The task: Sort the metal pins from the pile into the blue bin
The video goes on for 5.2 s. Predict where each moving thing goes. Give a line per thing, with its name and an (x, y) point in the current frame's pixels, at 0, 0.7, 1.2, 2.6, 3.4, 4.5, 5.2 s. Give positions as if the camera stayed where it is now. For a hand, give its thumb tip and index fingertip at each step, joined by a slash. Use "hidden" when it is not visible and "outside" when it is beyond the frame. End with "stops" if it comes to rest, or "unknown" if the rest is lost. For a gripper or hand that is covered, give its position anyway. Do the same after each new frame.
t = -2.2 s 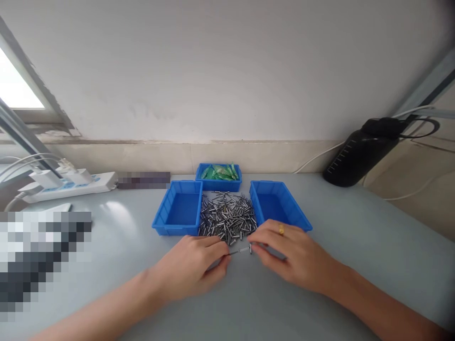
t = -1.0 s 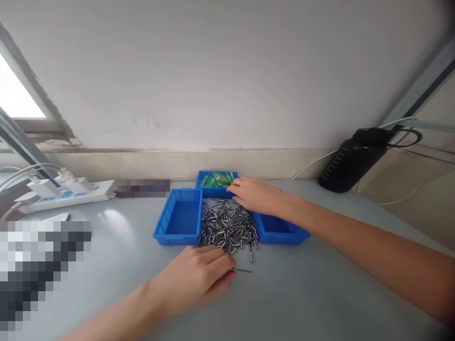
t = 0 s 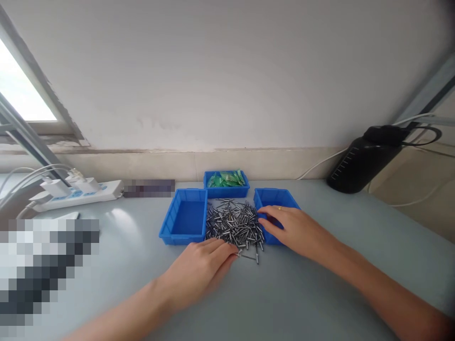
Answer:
thin metal pin: (247, 257) (245, 250) (248, 264) (245, 269) (250, 258) (270, 222) (274, 207)
left hand: (235, 255)/(237, 256) (235, 253)/(233, 256) (241, 261)/(238, 267) (241, 269)/(237, 272) (234, 261)/(240, 260) (229, 257)/(224, 259) (232, 276)/(222, 282)
right hand: (262, 219)/(259, 217) (260, 246)/(253, 242) (252, 266)/(260, 282) (256, 268)/(265, 278) (260, 260)/(273, 274) (292, 228)/(274, 235) (263, 266)/(267, 271)

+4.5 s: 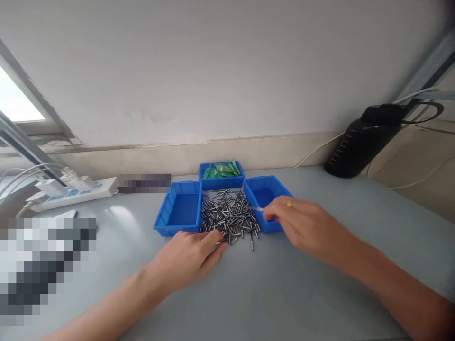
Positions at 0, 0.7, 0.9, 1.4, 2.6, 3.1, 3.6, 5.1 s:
thin metal pin: (259, 209) (264, 195) stops
thin metal pin: (252, 243) (252, 248) (252, 248) (257, 245) (242, 256) stops
left hand: (221, 245)/(218, 248) (226, 263)/(217, 270) (225, 263)/(217, 271) (224, 264)/(217, 270) (218, 260)/(211, 268) (223, 253)/(214, 261) (206, 227)/(207, 220) (204, 228)/(204, 224)
right hand: (282, 214)/(265, 222) (256, 252)/(260, 257) (258, 250)/(266, 260) (265, 246)/(271, 259) (260, 261)/(259, 267) (260, 262)/(260, 267) (263, 265)/(264, 270) (260, 264)/(260, 271)

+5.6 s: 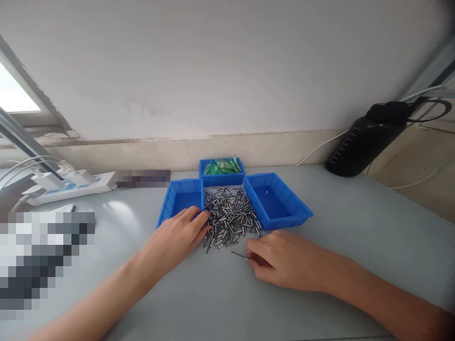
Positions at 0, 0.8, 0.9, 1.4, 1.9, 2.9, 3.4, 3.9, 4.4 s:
thin metal pin: (240, 255) (240, 256) (240, 256) (240, 254) (240, 260) (237, 262) (235, 259) (234, 255) (242, 264)
short silver metal sleeve: hidden hidden hidden hidden (232, 260) (237, 262) (237, 259) (237, 255) (241, 264)
left hand: (207, 226)/(206, 221) (205, 225)/(206, 220) (205, 225)/(207, 219) (210, 222)/(208, 215) (228, 261)/(219, 269) (230, 265)/(219, 266) (226, 258)/(221, 258) (224, 253)/(219, 256) (226, 268)/(218, 274)
right hand: (260, 261)/(261, 268) (259, 261)/(261, 267) (258, 260)/(260, 267) (258, 258)/(258, 265) (254, 259)/(254, 264) (243, 260)/(245, 267) (243, 259)/(242, 263) (241, 256)/(243, 261) (251, 263)/(257, 271)

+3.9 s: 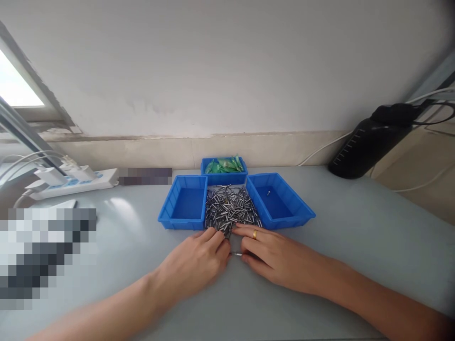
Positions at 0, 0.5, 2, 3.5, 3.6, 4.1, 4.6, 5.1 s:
thin metal pin: (236, 254) (244, 262) (238, 264) (242, 260) (242, 258) (232, 267) (236, 253) (242, 257)
short silver metal sleeve: (239, 254) (243, 262) (240, 264) (242, 260) (242, 258) (232, 263) (233, 254) (242, 257)
left hand: (225, 252)/(220, 254) (227, 267)/(220, 272) (232, 262)/(228, 264) (242, 262)/(236, 263) (241, 261)/(236, 262) (226, 264)/(230, 266) (230, 255)/(223, 264) (238, 260)/(237, 262)
right hand: (243, 255)/(245, 260) (253, 262)/(259, 270) (247, 265)/(251, 275) (246, 259)/(257, 272) (246, 258)/(255, 270) (244, 264)/(256, 268) (248, 250)/(259, 262) (248, 255)/(260, 266)

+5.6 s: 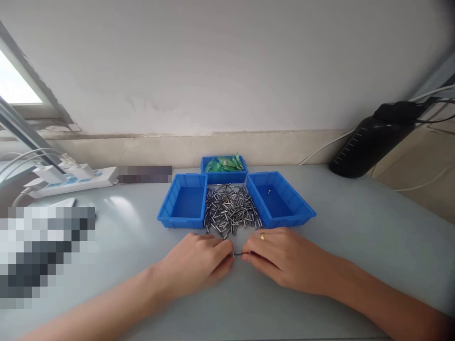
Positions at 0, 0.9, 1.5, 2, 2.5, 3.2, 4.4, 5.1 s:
short silver metal sleeve: (241, 259) (240, 263) (242, 250) (243, 258) (241, 251) (239, 254) (234, 248) (240, 255)
left hand: (228, 256)/(222, 262) (236, 264)/(240, 266) (230, 252)/(221, 262) (231, 258)/(227, 269) (223, 255)/(218, 263) (235, 257)/(235, 255) (230, 248)/(221, 258) (234, 255)/(232, 261)
right hand: (245, 254)/(251, 263) (244, 259)/(255, 269) (249, 250)/(257, 259) (249, 259)/(260, 266) (249, 251)/(253, 259) (246, 254)/(253, 266) (249, 247)/(257, 257) (246, 254)/(257, 266)

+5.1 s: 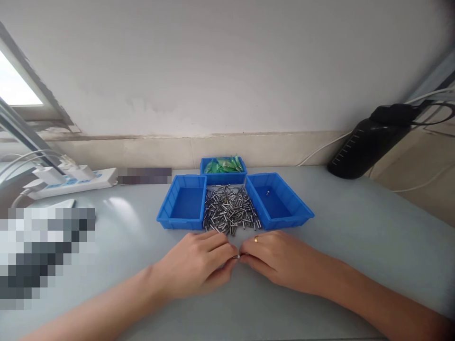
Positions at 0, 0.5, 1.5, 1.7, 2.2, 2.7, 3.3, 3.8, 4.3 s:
thin metal pin: (238, 256) (234, 247) (233, 254) (235, 252) (233, 244) (237, 241) (236, 242) (248, 234) (261, 189)
short silver metal sleeve: (239, 256) (246, 243) (238, 253) (238, 252) (243, 243) (246, 240) (242, 241) (247, 234) (258, 189)
left hand: (233, 256)/(231, 262) (228, 250)/(221, 260) (232, 255)/(228, 257) (232, 253)/(224, 258) (230, 245)/(217, 256) (229, 244)/(217, 257) (229, 246)/(223, 253) (224, 246)/(223, 249) (223, 251)/(215, 258)
right hand: (245, 255)/(256, 267) (248, 243)/(252, 255) (242, 260)/(255, 266) (245, 251)/(257, 264) (248, 247)/(249, 250) (248, 243)/(253, 250) (248, 239)/(262, 257) (262, 240)/(254, 246) (250, 240)/(241, 234)

